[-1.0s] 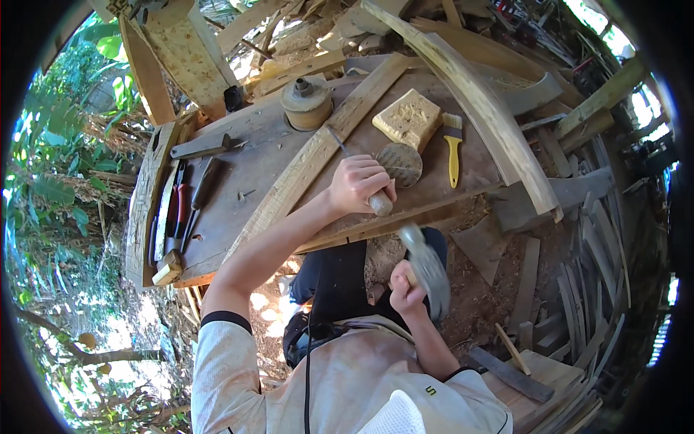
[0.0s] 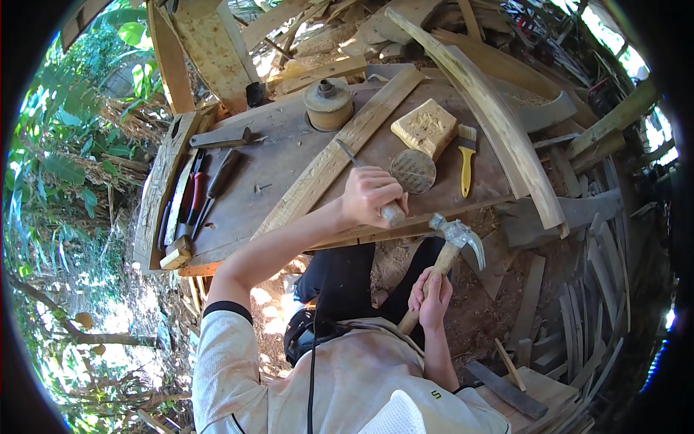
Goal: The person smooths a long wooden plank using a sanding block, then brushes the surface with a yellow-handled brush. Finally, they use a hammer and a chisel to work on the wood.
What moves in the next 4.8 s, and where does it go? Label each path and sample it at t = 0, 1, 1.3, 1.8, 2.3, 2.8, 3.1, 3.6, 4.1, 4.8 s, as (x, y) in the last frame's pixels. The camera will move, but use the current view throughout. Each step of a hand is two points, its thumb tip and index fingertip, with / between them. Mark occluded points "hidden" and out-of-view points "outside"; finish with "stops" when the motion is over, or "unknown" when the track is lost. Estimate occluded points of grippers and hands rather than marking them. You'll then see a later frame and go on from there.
wooden-handled chisel: (374, 187) (374, 157) (382, 188) (379, 180) (371, 183) (361, 183) (362, 184) (362, 179) (363, 174) (367, 169)
claw hammer with wooden handle: (445, 261) (437, 259) (435, 261) (435, 258) (439, 260) (438, 275) (429, 304) (405, 281) (407, 261) (405, 258)
long curved wooden plank: (329, 165) (325, 161) (323, 163) (326, 166) (326, 166) (326, 166) (326, 166) (321, 166) (315, 165) (315, 163)
left hand: (402, 210)/(391, 201) (397, 182)/(385, 173) (404, 211)/(401, 201) (400, 200)/(396, 194) (399, 201)/(388, 199) (389, 195)/(375, 199) (391, 197)/(377, 200) (386, 193)/(374, 195) (389, 190)/(376, 193) (392, 184)/(381, 188)
right hand: (438, 274)/(422, 280) (432, 272)/(414, 279) (430, 273)/(413, 280) (432, 272)/(414, 280) (435, 275)/(417, 282) (437, 297)/(416, 291) (412, 314)/(408, 297) (392, 280)/(391, 287) (395, 275)/(397, 273) (395, 273)/(394, 276)

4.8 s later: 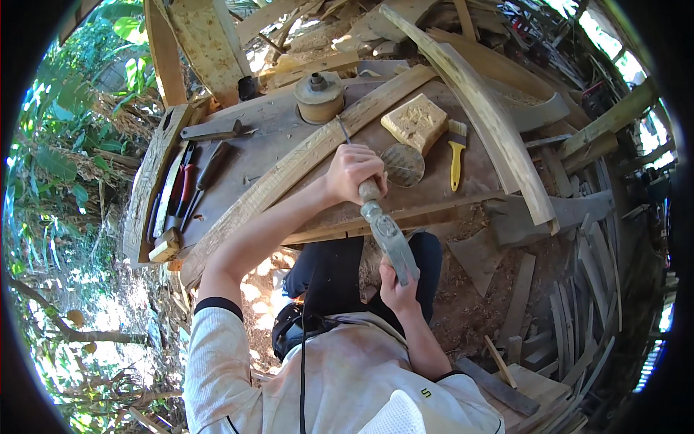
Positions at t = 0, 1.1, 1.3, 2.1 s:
wooden-handled chisel: (357, 162) (348, 189) stops
claw hammer with wooden handle: (395, 252) (438, 265) (432, 267) (400, 285)
left hand: (382, 177)/(371, 180) (376, 203)/(360, 209) (376, 212)/(356, 216) (375, 205)/(358, 209)
right hand: (385, 267)/(383, 270) (435, 279)/(413, 280) (428, 283)/(407, 281) (393, 300)/(385, 299)

